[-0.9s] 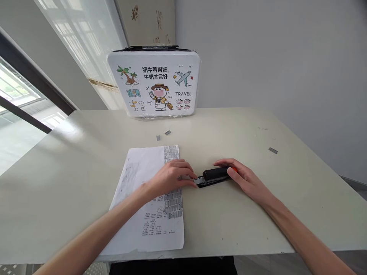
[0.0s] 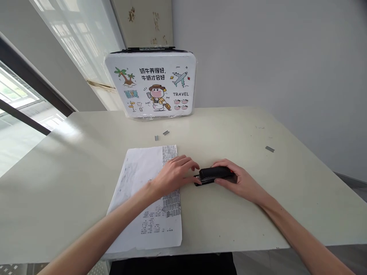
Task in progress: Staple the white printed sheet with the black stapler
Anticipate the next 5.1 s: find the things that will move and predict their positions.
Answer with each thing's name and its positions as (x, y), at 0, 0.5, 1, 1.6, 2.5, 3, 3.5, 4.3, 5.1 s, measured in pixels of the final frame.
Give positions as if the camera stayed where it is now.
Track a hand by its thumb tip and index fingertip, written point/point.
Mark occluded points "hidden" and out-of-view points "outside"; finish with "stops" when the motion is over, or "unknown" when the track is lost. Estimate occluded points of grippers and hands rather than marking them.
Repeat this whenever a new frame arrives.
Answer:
black stapler: (216, 176) (212, 187) (212, 192) (216, 191) (202, 195) (200, 196) (199, 197) (202, 195) (253, 180)
white printed sheet: (148, 197) (144, 198) (145, 201) (169, 183) (172, 182) (172, 182) (172, 182) (172, 182) (169, 191)
left hand: (202, 182)/(197, 171) (156, 249)/(167, 213) (136, 252)/(175, 230) (170, 220)/(206, 212) (193, 234)/(202, 210) (194, 232)/(205, 210) unknown
right hand: (217, 177)/(213, 170) (212, 191)/(210, 184) (211, 197)/(209, 187) (216, 194)/(211, 188) (190, 180)/(188, 168) (187, 182)/(188, 168) (187, 182)/(187, 169) (195, 182)/(187, 168) (249, 183)/(252, 178)

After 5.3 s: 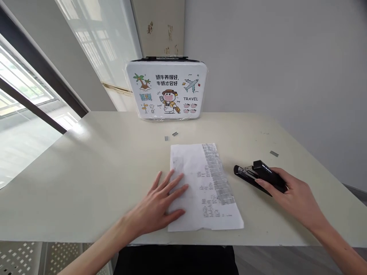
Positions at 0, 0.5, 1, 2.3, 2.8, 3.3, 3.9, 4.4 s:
black stapler: (261, 177) (245, 171) (179, 162) (179, 162) (175, 162) (178, 157) (183, 152) (184, 152)
white printed sheet: (201, 184) (224, 155) (227, 157) stops
left hand: (183, 211)/(190, 186) (214, 169)/(215, 155) (154, 145)/(159, 148) (149, 143)/(154, 146) (154, 149)/(164, 150) (160, 149)/(169, 151) (157, 151)/(160, 149) (170, 162)/(173, 152)
right hand: (258, 180)/(261, 176) (242, 175)/(245, 172) (176, 166)/(178, 162) (179, 166)/(179, 160) (180, 165)/(171, 169) (186, 161)/(175, 162) (190, 155)/(183, 151) (184, 156)/(184, 151)

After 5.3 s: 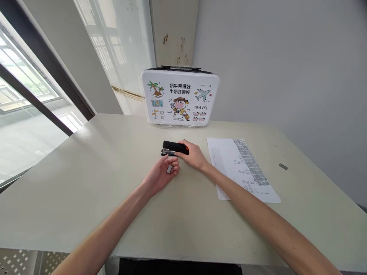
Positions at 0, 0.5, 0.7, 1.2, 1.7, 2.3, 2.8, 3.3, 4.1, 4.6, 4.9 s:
white printed sheet: (240, 168) (240, 168) (240, 168) (240, 168) (240, 168) (240, 168) (240, 168) (240, 168) (228, 192) (190, 216) (181, 217)
short strip of staples: (170, 169) (169, 169) (170, 169) (228, 170) (281, 172) hidden hidden hidden (283, 172) stops
left hand: (170, 156)/(177, 160) (170, 156)/(177, 159) (166, 155)/(178, 158) (169, 153)/(181, 159) (171, 155)/(175, 159) (167, 156)/(161, 164) (156, 154)/(151, 160) (156, 154)/(152, 161) (158, 157)/(154, 163) (174, 194)/(179, 178) (173, 195)/(182, 181)
right hand: (176, 153)/(176, 146) (177, 149)/(176, 142) (172, 162)/(172, 153) (237, 163)/(237, 160) (276, 173)/(276, 167) (261, 163)/(255, 155) (267, 167)/(261, 159) (264, 166)/(258, 159) (235, 189)/(234, 167) (196, 159)/(195, 144) (177, 147)/(174, 143)

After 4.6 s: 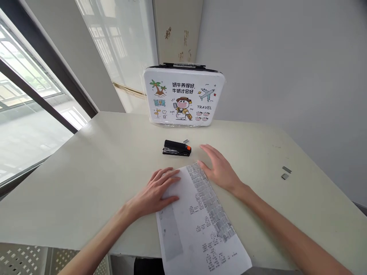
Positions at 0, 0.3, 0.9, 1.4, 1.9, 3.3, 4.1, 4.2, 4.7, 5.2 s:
black stapler: (177, 148) (176, 148) (236, 190) (238, 198) stops
white printed sheet: (194, 220) (185, 221) (168, 210) (162, 194) stops
short strip of staples: hidden hidden (180, 144) (180, 144) (180, 144) (188, 156) (214, 192) (214, 192) (215, 192) hidden
left hand: (178, 196)/(183, 181) (176, 197)/(185, 184) (182, 204)/(185, 177) (181, 194)/(185, 169) (214, 197)/(221, 188) (190, 153)/(189, 155) (214, 193)/(215, 191) (214, 193)/(215, 191) (215, 194)/(215, 191) (221, 202)/(219, 197)
right hand: (199, 162)/(198, 147) (180, 149)/(178, 145) (246, 193)/(240, 186) (254, 197)/(244, 191) (261, 194)/(252, 187) (242, 201)/(242, 193) (244, 201)/(243, 192) (244, 201)/(243, 192) (244, 201)/(243, 192) (254, 198)/(245, 186)

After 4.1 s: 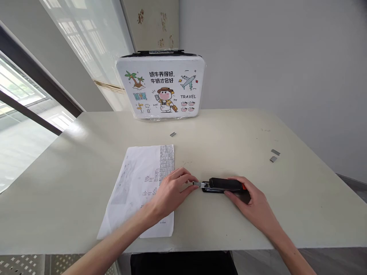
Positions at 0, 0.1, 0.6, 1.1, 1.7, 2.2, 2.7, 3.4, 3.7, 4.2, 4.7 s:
black stapler: (225, 186) (225, 186) (226, 186) (224, 188) (222, 189) (222, 191) (224, 193) (229, 197) (222, 199) (217, 199) (215, 199)
white printed sheet: (143, 189) (143, 189) (143, 189) (143, 189) (143, 189) (141, 198) (151, 204) (182, 187) (187, 186) (190, 183) (190, 183)
left hand: (196, 186)/(198, 183) (196, 186)/(198, 183) (198, 186)/(199, 183) (204, 194)/(203, 189) (206, 194)/(203, 183) (153, 244)/(159, 206) (143, 248)/(178, 228) (181, 223)/(215, 215) (190, 221)/(221, 214) (198, 220)/(222, 210) (200, 219)/(224, 209)
right hand: (228, 190)/(228, 181) (228, 190)/(228, 181) (228, 191)/(228, 182) (237, 186)/(229, 175) (226, 194)/(225, 179) (224, 196)/(226, 186) (226, 197)/(227, 188) (233, 190)/(224, 180) (212, 181)/(204, 170) (204, 183)/(200, 170) (202, 183)/(200, 170)

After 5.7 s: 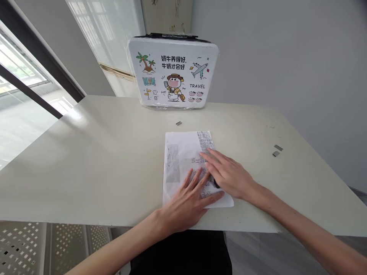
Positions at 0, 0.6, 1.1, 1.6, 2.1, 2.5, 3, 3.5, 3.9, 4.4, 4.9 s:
black stapler: (217, 183) (248, 180) (283, 185) (251, 169) (186, 149) (186, 147) (187, 147) (182, 143) (182, 146) (188, 138) (184, 132)
white printed sheet: (194, 168) (187, 171) (217, 171) (245, 149) (245, 152) stops
left hand: (203, 204)/(225, 193) (191, 214)/(203, 187) (201, 201)/(209, 176) (216, 155)/(219, 143) (166, 133)/(169, 135) (163, 132)/(166, 134) (152, 126)/(157, 130) (156, 129)/(167, 132) (160, 133)/(169, 135) (166, 139)/(170, 130) (162, 135)/(164, 135)
right hand: (207, 165)/(201, 154) (250, 187)/(246, 178) (286, 191)/(287, 181) (252, 174)/(253, 165) (186, 150)/(185, 145) (202, 135)/(194, 139) (198, 138)/(192, 142) (195, 148)/(184, 144) (191, 152)/(178, 151) (198, 144)/(190, 137) (184, 136)/(186, 130)

